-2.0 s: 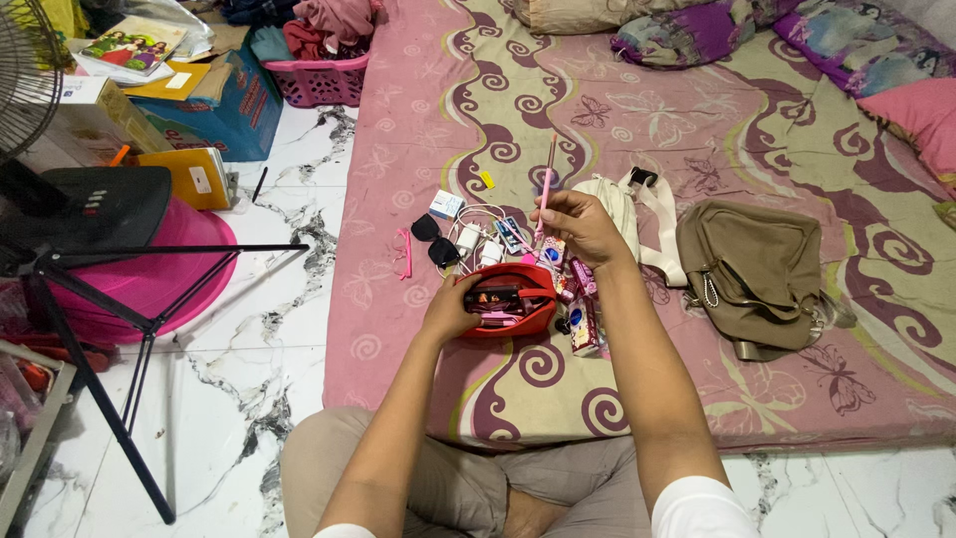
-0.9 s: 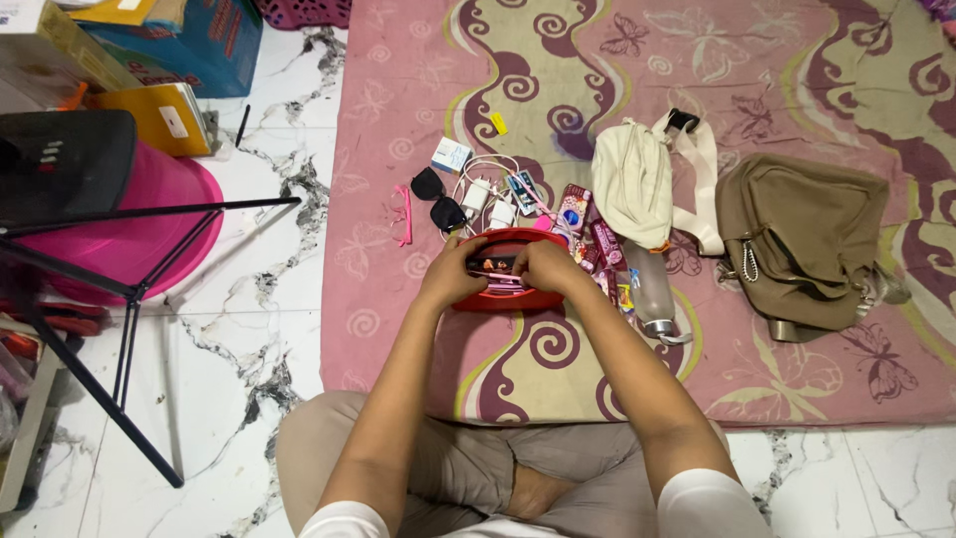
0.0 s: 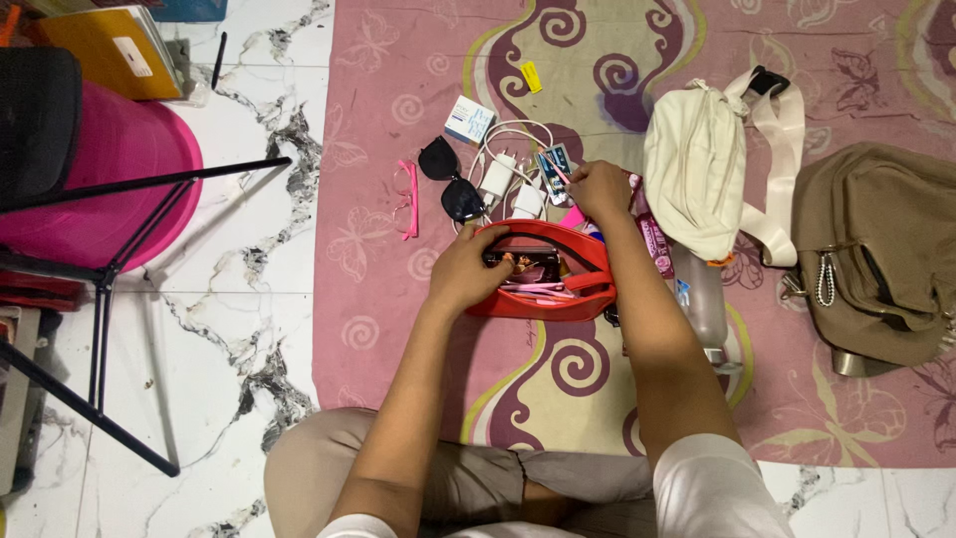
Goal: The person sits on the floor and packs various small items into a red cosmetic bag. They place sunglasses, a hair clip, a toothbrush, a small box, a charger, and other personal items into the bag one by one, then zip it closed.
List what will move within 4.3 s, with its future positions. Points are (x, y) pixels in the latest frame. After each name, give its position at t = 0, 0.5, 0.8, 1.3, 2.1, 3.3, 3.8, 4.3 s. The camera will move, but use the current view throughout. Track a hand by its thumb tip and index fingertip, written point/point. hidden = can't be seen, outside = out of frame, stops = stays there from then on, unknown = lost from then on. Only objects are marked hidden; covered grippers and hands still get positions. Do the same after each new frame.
red cosmetic bag: (539, 271) (545, 275) (544, 277) (542, 281) (539, 276) (542, 280) (552, 278) (555, 294)
pink makeup brush: (562, 175) (607, 128) (654, 130) (571, 230) (528, 289) hidden hidden hidden
dark Rexona deodorant tube: (553, 173) (553, 173) (553, 173) (553, 173) (553, 173) (554, 177) (670, 140) (691, 187)
left hand: (511, 262)/(504, 224) (506, 281)/(508, 229) (503, 296)/(506, 238) (501, 302)/(505, 242) (503, 285)/(504, 235) (508, 276)/(505, 241) (510, 291)/(512, 236) (508, 305)/(512, 253)
right hand: (572, 186)/(576, 180) (609, 139)/(604, 131) (650, 148)/(640, 132) (575, 218)/(570, 197) (542, 280)/(532, 269) (561, 189)/(563, 173) (640, 159)/(643, 146) (658, 194)/(665, 178)

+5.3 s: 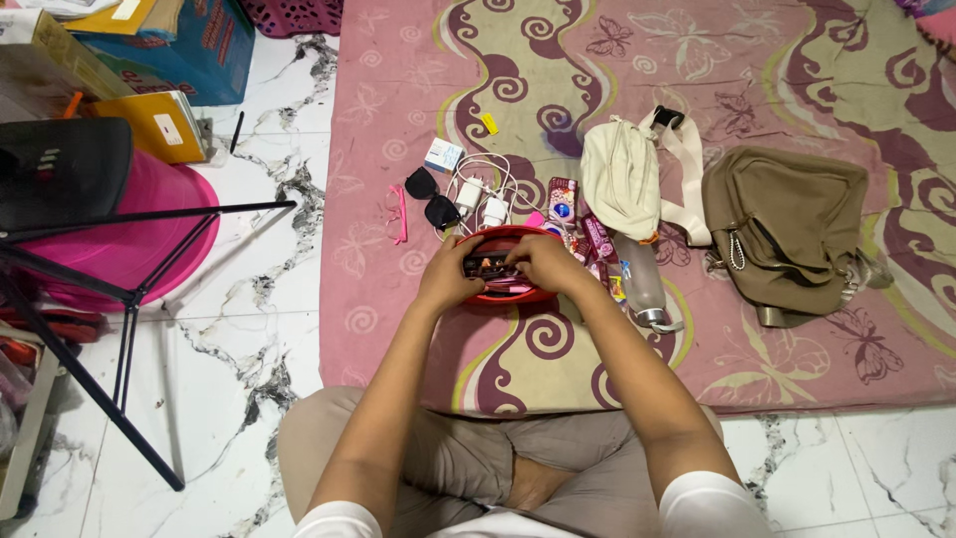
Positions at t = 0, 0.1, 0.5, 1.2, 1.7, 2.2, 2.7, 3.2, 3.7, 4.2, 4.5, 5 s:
small white and blue box: (444, 155) (444, 155) (444, 155) (444, 155) (444, 155) (454, 165) (456, 166) (499, 162) (539, 196) stops
left hand: (481, 286)/(480, 236) (479, 283)/(479, 236) (478, 278)/(479, 236) (478, 273)/(478, 236) (483, 275)/(479, 239) (490, 252)/(482, 235) (495, 258)/(485, 235) (493, 289)/(490, 233) (492, 302)/(492, 243) (488, 274)/(484, 257) stops
right hand: (519, 268)/(510, 261) (518, 271)/(508, 265) (509, 268)/(503, 262) (506, 271)/(502, 257) (487, 192)/(489, 185) (461, 185)/(477, 151) (462, 191)/(473, 159) (507, 196)/(519, 146) (543, 230)/(555, 171) (542, 228)/(560, 171) stops

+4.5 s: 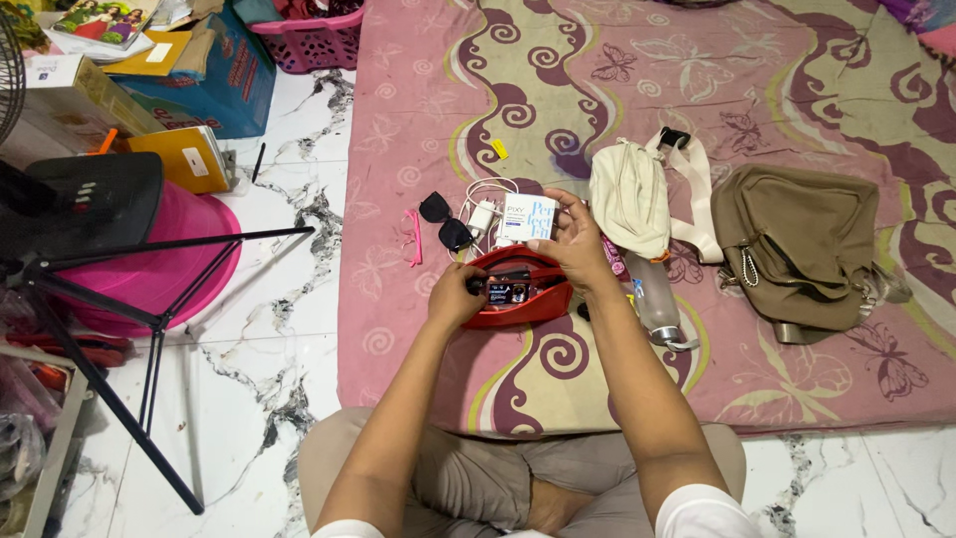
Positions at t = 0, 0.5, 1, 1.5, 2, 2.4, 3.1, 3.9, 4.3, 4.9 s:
small white and blue box: (529, 218) (530, 221) (526, 227) (520, 240) (532, 261) (532, 267) (533, 277) hidden hidden hidden
left hand: (485, 296)/(482, 275) (482, 297)/(482, 271) (481, 297)/(482, 270) (491, 311)/(484, 272) (487, 296)/(498, 261) (518, 271)/(516, 270) (521, 250)/(526, 239) (528, 256)/(530, 246) (496, 307)/(495, 306) (496, 282)/(487, 273)
right hand: (530, 245)/(545, 191) (533, 241)/(546, 197) (532, 241)/(543, 207) (532, 252)/(530, 226) (543, 264)/(530, 251) (552, 265)/(535, 253) (552, 278)/(538, 273) (538, 272)/(540, 272) (539, 315)/(533, 289) (541, 317)/(534, 313)

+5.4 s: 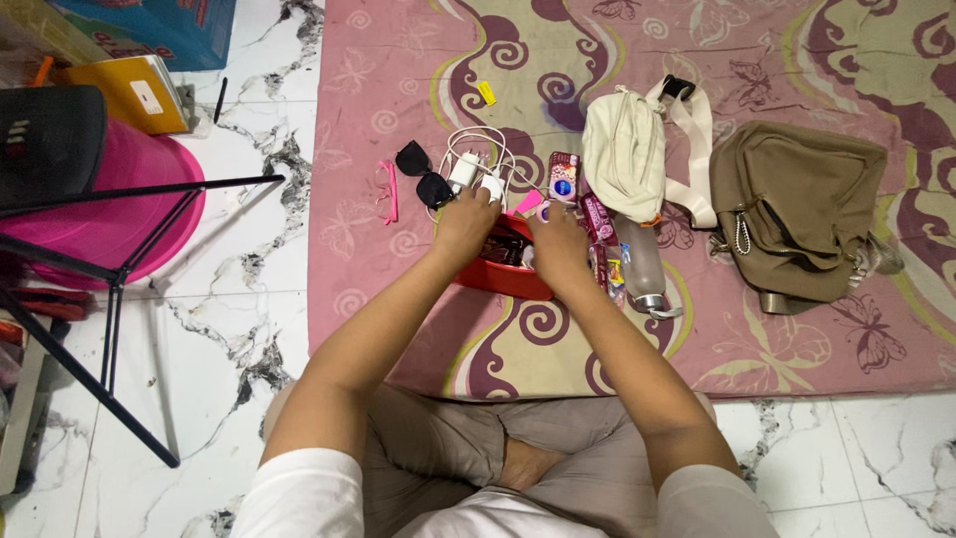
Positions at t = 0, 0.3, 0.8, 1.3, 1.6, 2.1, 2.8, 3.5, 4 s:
red cosmetic bag: (503, 259) (505, 257) (501, 260) (514, 269) (513, 263) (527, 275) (531, 270) (518, 274) (515, 273)
pink comb: (529, 202) (529, 202) (529, 202) (529, 202) (529, 202) (530, 228) (533, 182) (586, 126) (609, 139)
left hand: (482, 220)/(488, 211) (473, 218)/(473, 216) (468, 242)/(474, 233) (467, 255)/(477, 252) (489, 253)/(486, 233) (490, 295)/(504, 278) (485, 295)/(495, 267) (510, 247)/(503, 212) (489, 267)/(477, 238)
right hand: (541, 239)/(534, 229) (545, 247)/(541, 236) (538, 259)/(531, 255) (499, 215)/(497, 210) (433, 189)/(431, 182) (543, 217)/(537, 211) (572, 183)/(566, 181) (591, 157)/(589, 150) (600, 170)/(599, 163)

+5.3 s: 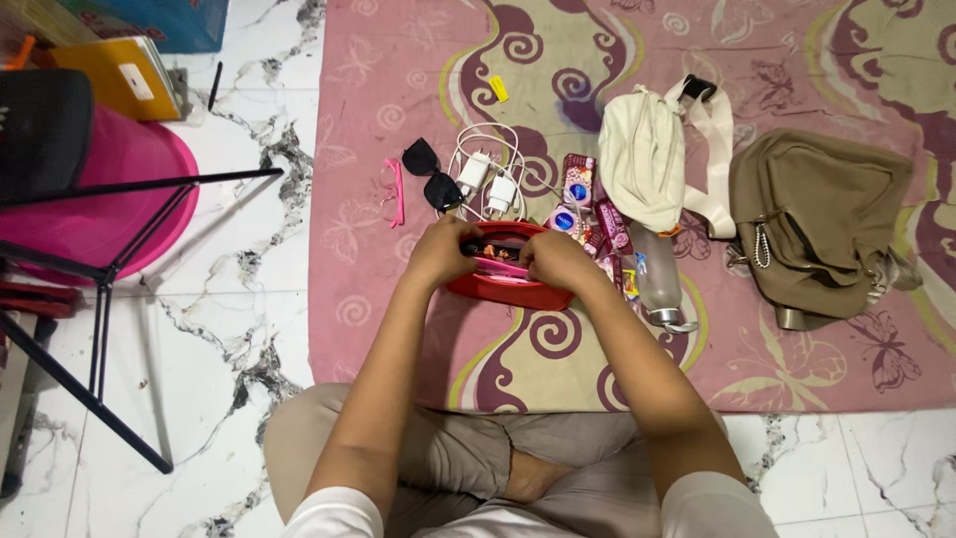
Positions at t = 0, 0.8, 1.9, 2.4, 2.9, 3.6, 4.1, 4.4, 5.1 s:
red cosmetic bag: (511, 266) (525, 278) stops
pink comb: (503, 269) (515, 291) stops
maroon hair claw clip: (514, 224) (514, 224) (549, 188) (590, 170) (595, 190) (605, 184) (575, 198) (573, 199) (557, 221)
left hand: (473, 264)/(476, 236) (480, 291)/(487, 278) (492, 276)/(497, 259) (497, 300)/(505, 242) (494, 295)/(501, 241) (495, 293)/(498, 245) (494, 292)/(496, 239) stops
right hand: (533, 275)/(525, 265) (546, 215)/(543, 205) (572, 186)/(567, 169) (600, 183)/(615, 141) (615, 194)/(633, 176) (630, 186)/(629, 163) (606, 203)/(612, 183) (604, 202)/(607, 184) (578, 223)/(580, 205)

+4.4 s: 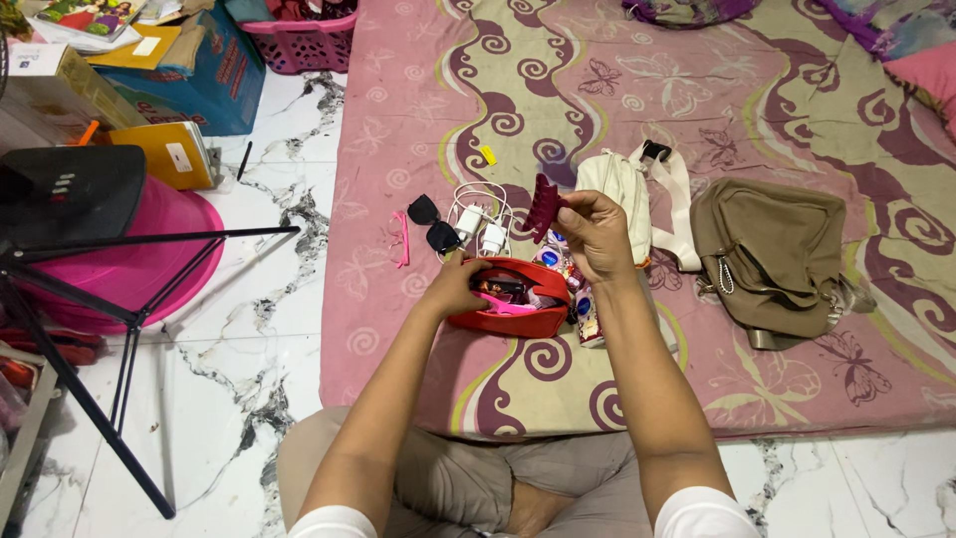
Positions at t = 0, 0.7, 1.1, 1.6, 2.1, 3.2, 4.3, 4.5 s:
red cosmetic bag: (509, 297) (513, 295) (509, 297) (507, 297) (507, 299) (523, 313) (517, 302) (519, 302)
maroon hair claw clip: (541, 206) (533, 236) (517, 265) (516, 293) (517, 308) (522, 319) hidden hidden
olive green hair claw clip: (532, 261) (532, 261) (532, 261) (532, 261) (532, 261) (530, 285) (549, 205) (553, 204)
left hand: (488, 308)/(487, 265) (487, 306)/(488, 263) (488, 308)/(488, 266) (488, 308)/(489, 271) (483, 316)/(485, 286) (478, 327)/(478, 317) (479, 305)/(483, 273) (478, 304)/(481, 273)
right hand: (565, 212)/(567, 199) (551, 239)/(552, 225) (532, 274)/(530, 258) (525, 303)/(524, 288) (530, 317)/(527, 304) (528, 283)/(540, 280) (572, 207)/(550, 200) (577, 207)/(553, 198)

